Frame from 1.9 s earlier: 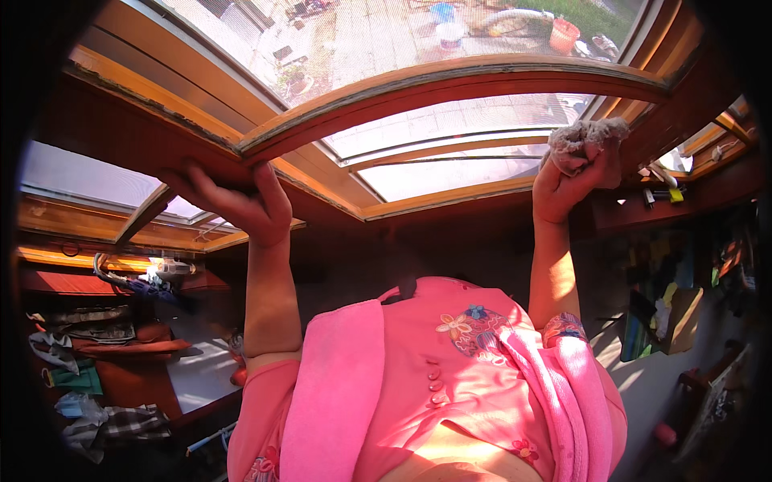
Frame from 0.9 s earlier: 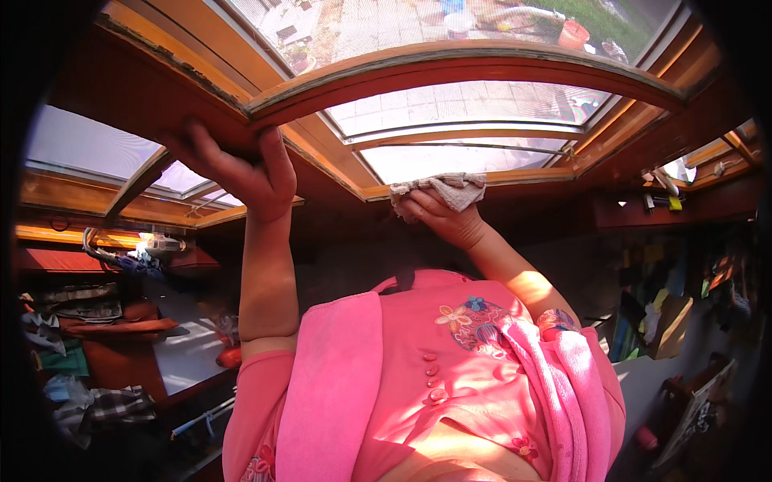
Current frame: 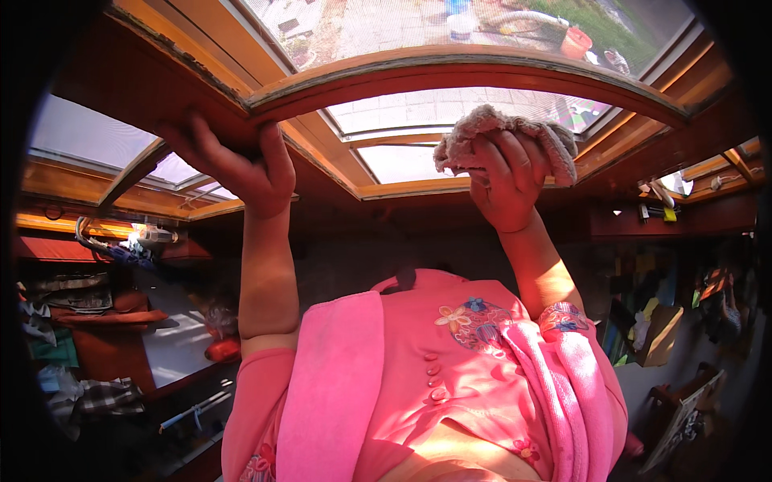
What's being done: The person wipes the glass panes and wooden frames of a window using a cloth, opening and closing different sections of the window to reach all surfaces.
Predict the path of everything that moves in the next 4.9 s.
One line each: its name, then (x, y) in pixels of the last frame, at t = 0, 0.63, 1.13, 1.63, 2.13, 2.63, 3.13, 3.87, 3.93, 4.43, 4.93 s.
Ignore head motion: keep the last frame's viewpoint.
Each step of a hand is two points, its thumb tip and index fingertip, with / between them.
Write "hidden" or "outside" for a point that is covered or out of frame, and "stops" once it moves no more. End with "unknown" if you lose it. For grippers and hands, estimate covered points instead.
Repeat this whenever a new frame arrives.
beige cleaning cloth: (504, 139) (508, 183) (536, 174) (545, 175) (557, 159) (564, 163) (570, 154) (492, 171) (528, 166) (478, 177) (504, 173)
right hand: (478, 156)/(470, 144) (492, 189)/(488, 179) (520, 178)/(529, 167) (523, 180)/(530, 167) (533, 167)/(548, 152) (541, 168)/(553, 154) (542, 160)/(560, 145) (468, 181)/(472, 163) (518, 169)/(531, 156) (466, 182)/(471, 165) (491, 175)/(504, 159)

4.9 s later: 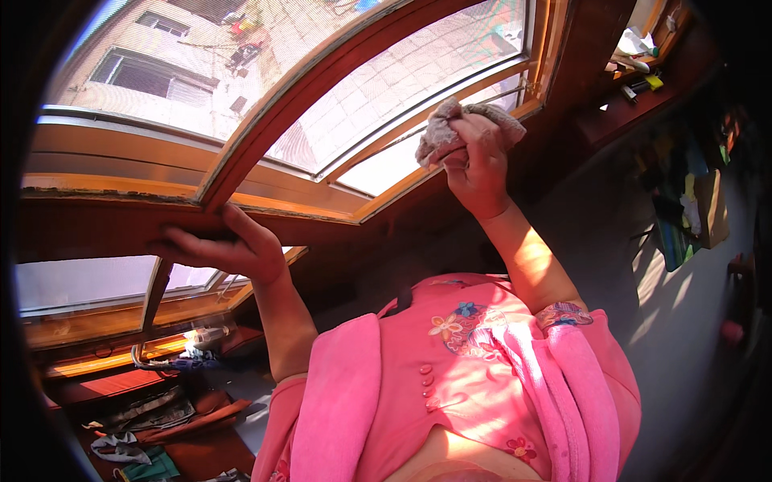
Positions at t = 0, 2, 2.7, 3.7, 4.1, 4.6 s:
beige cleaning cloth: (464, 131) (393, 188) (383, 192) (282, 260) (274, 354) (232, 376)
left hand: (230, 202)/(163, 225) (324, 244)/(284, 225) (421, 320)/(417, 310) (435, 366)/(430, 364) (330, 379)/(320, 375) (244, 375)/(222, 383)
right hand: (455, 140)/(455, 118) (378, 206)/(360, 205) (389, 207)/(368, 212) (285, 261)/(266, 266) (267, 355)/(257, 347) (233, 376)/(226, 370)

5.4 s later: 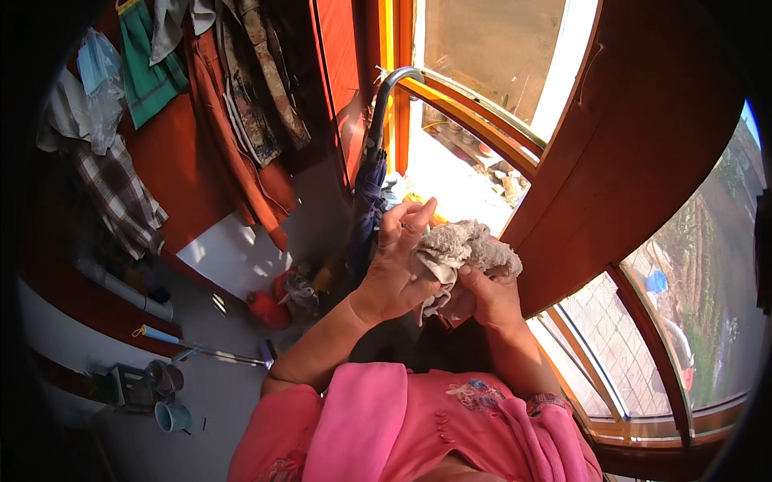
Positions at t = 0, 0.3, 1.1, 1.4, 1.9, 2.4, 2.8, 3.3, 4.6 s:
beige cleaning cloth: (464, 257) (481, 179) outside (574, 35) outside outside hidden hidden outside
left hand: (441, 279)/(435, 208) (441, 228)/(444, 183) (498, 8)/outside (592, 82)/(607, 37) unknown
right hand: (457, 268)/(457, 234) (471, 193)/(487, 165) (517, 196)/(561, 154) (594, 239)/(627, 220) (611, 232)/(634, 213) (600, 222)/(622, 197) (598, 224)/(619, 206) stops

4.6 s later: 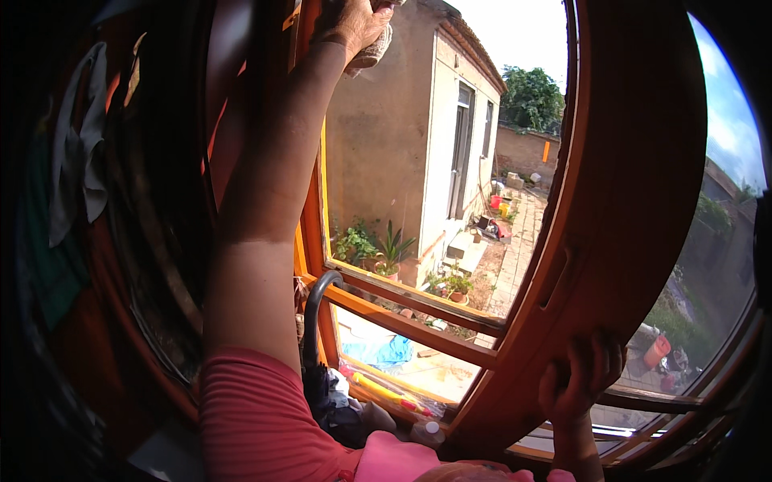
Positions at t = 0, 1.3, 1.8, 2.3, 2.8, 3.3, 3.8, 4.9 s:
beige cleaning cloth: (369, 39) (367, 40) (378, 62) (409, 51) (415, 50) (415, 63) (416, 48) (479, 109)
left hand: outside outside/(383, 3) outside (433, 8)/outside (467, 41)/(457, 7) (434, 70)/(444, 25) (434, 29)/(434, 9) (522, 102)/(526, 55)

